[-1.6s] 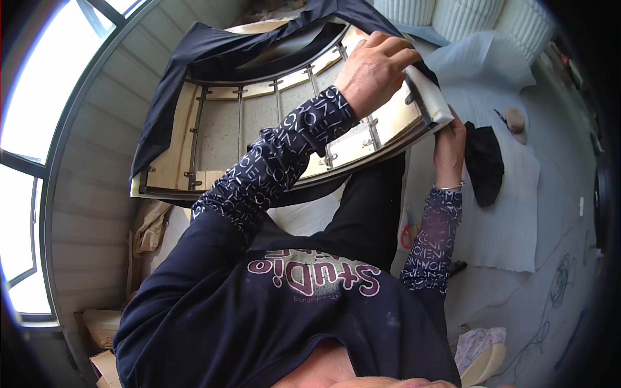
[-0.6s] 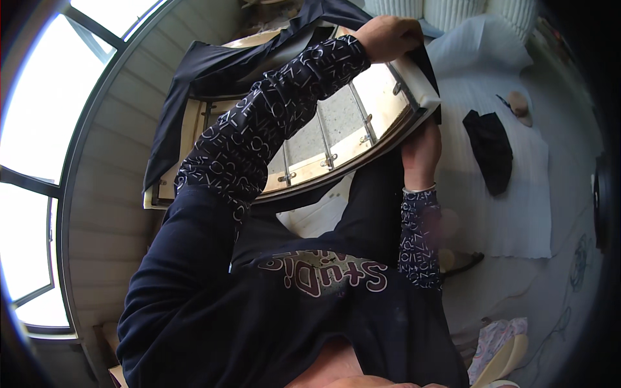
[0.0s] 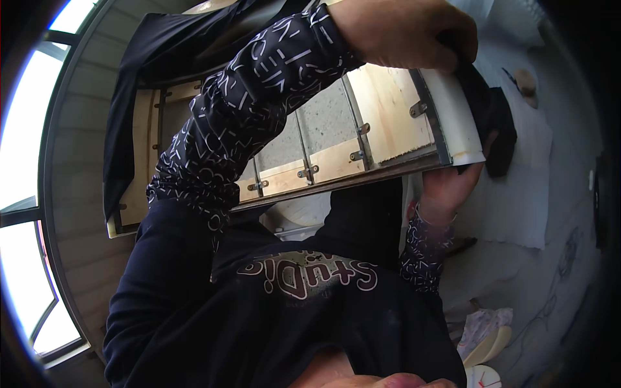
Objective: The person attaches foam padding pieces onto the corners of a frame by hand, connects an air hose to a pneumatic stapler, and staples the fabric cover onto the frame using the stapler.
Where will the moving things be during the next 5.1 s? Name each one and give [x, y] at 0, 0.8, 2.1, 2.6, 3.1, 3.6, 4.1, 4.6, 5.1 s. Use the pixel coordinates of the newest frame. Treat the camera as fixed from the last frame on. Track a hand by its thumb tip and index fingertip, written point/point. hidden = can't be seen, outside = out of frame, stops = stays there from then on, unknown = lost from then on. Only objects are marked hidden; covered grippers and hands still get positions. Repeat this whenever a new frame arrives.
curved chair frame with black fabric cover: [286, 121] [288, 118] [223, 144] [210, 148] [223, 133] [209, 155] [222, 141] [223, 133] [227, 122]
left hand: [458, 63]/[463, 53] [453, 69]/[459, 64] [464, 21]/[480, 10] [361, 87]/[370, 71] [396, 135]/[383, 114] [401, 145]/[414, 129] [405, 173]/[413, 169] [376, 157]/[381, 161] [318, 156]/[321, 156]
right hand: [491, 138]/[467, 106] [451, 128]/[461, 116] [536, 163]/[529, 176] [397, 227]/[459, 235] [459, 170]/[487, 165] [471, 161]/[489, 167] [495, 187]/[495, 176] [453, 112]/[490, 86] outside

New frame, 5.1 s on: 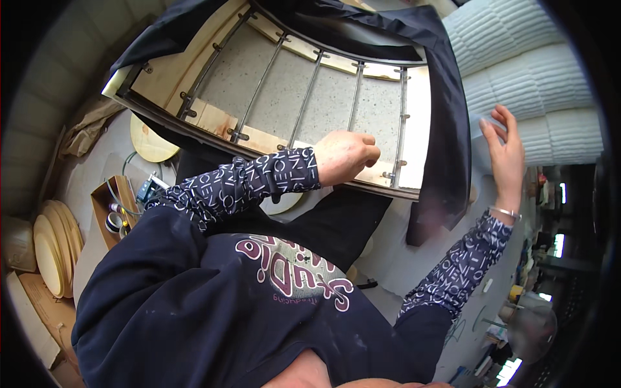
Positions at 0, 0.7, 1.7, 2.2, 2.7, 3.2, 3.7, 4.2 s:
left hand: [360, 158]/[363, 159] [335, 175]/[338, 171] [339, 176]/[343, 171] [341, 177]/[344, 171] [340, 174]/[341, 169] [342, 172]/[345, 167] [342, 173]/[343, 170] [337, 170]/[339, 167]
right hand: [480, 117]/[493, 104] [460, 55]/[468, 56] [441, 41]/[447, 59] [445, 47]/[453, 64] [430, 64]/[453, 53] [427, 93]/[441, 69] [344, 63]/[349, 48] [336, 52]/[333, 46]

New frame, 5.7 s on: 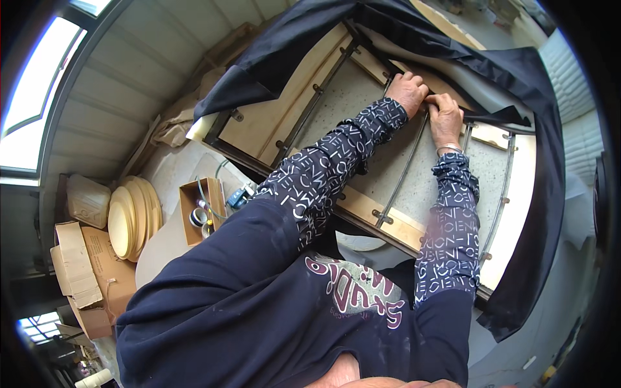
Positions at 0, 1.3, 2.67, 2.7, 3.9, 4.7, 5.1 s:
curved chair frame with black fabric cover: [415, 136] [415, 140] [426, 148] [426, 148] [422, 148] [438, 152] [441, 133]
left hand: [418, 97]/[422, 93] [413, 98]/[419, 90] [429, 104]/[431, 102] [429, 104]/[431, 101] [425, 103]/[431, 99] [446, 111]/[445, 106] [289, 229]/[295, 229]
right hand: [430, 102]/[428, 98] [428, 102]/[426, 99] [448, 76]/[448, 77] [441, 77]/[441, 77] [433, 93]/[426, 84] [436, 108]/[429, 98] [442, 105]/[432, 93]

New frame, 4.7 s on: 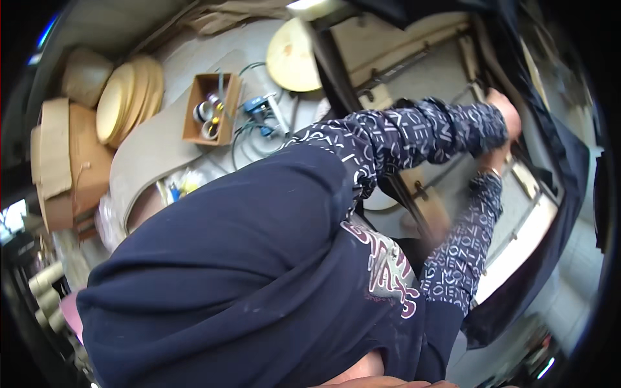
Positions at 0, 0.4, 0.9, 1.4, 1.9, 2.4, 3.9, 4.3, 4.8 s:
curved chair frame with black fabric cover: [471, 155] [478, 141] [483, 157] [497, 172] [443, 159] stops
blue pneumatic stapler: [264, 113] [264, 113] [264, 113] [264, 113] [264, 113] [257, 111] [203, 74] [187, 69] [561, 313]
green air hose with coupler: [252, 141] [252, 141] [252, 141] [252, 141] [252, 141] [252, 141] [257, 152] [262, 154] [198, 160]
left hand: [501, 130]/[500, 125] [323, 164]/[327, 165] [265, 135]/[266, 134] [277, 123]/[272, 125] [274, 162]/[266, 169] [263, 116]/[263, 123] [259, 183]/[258, 184] [256, 189]/[255, 188] [259, 150]/[283, 137]
right hand: [488, 120]/[487, 108] [493, 120]/[490, 106] [500, 128]/[499, 112] [517, 102]/[518, 90] [442, 102]/[436, 80] [323, 144]/[300, 131] [196, 94]/[203, 79] [176, 148]/[219, 116] [523, 385]/[550, 322]

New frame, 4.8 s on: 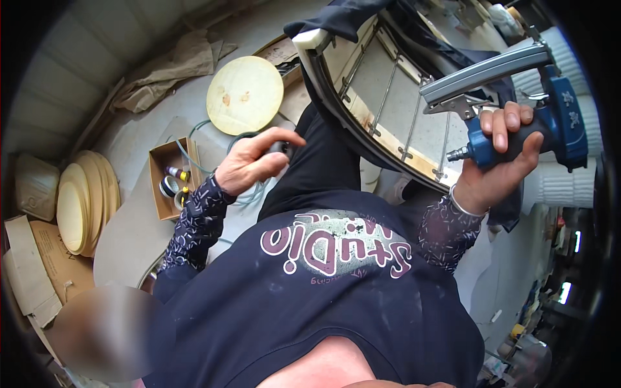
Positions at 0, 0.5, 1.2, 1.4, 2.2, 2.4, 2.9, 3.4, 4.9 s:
blue pneumatic stapler: [524, 112] [538, 161] [544, 166] [550, 163] [563, 116] [550, 103] [541, 124] [513, 114] [441, 44]
green air hose with coupler: [243, 179] [268, 170] [277, 145] [283, 153] [316, 183] [295, 181] [273, 162] [293, 149] [350, 70]
left hand: [286, 160]/[297, 146] [459, 185]/[456, 173] [477, 175]/[462, 175] [493, 180]/[468, 182] [507, 158]/[510, 193] [495, 147]/[496, 184] [474, 155]/[464, 135] [437, 131]/[433, 132] [412, 77]/[410, 76]
right hand: [541, 143]/[523, 119] [548, 176]/[539, 169] [557, 191]/[548, 182] [562, 190]/[556, 179] [593, 174]/[585, 145] [581, 148]/[572, 129] [554, 147]/[543, 134] [502, 111]/[489, 109] [417, 71]/[418, 62]

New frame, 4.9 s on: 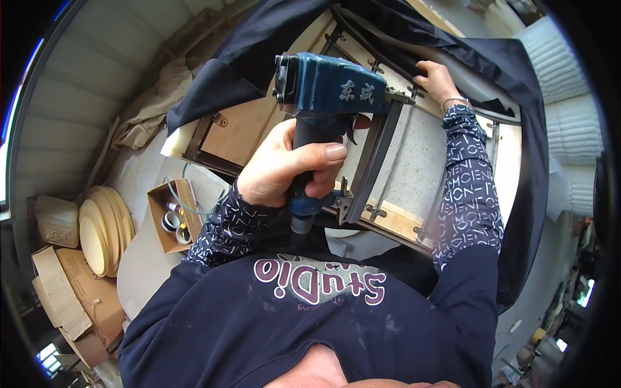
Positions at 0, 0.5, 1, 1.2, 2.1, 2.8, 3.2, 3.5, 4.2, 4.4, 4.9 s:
blue pneumatic stapler: [335, 126] [365, 112] [395, 93] [397, 79] [400, 81] [400, 91] [388, 97] [401, 86] [407, 89] [409, 88] [405, 95]
green air hose with coupler: [209, 199] [297, 253] [328, 222] [339, 191] [333, 172] [325, 192] [323, 210] [333, 191] [318, 184] [315, 186] [310, 197]
left hand: [345, 149]/[361, 129] [380, 108]/[366, 125] [413, 91]/[403, 94] [417, 82]/[410, 84] [413, 87]/[405, 89] [415, 99]/[405, 100] [404, 97]/[394, 100] [419, 93]/[408, 95] [422, 102]/[413, 103] [421, 104]/[412, 105] [416, 106]/[406, 109]
right hand: [417, 77]/[417, 65] [415, 88]/[416, 81] [416, 97]/[411, 88] [419, 103]/[411, 91] [425, 94]/[425, 89] [424, 99]/[424, 91] [419, 90]/[419, 85] [418, 97]/[416, 93] [425, 107]/[418, 98] [434, 95]/[427, 89] [412, 74]/[409, 75]

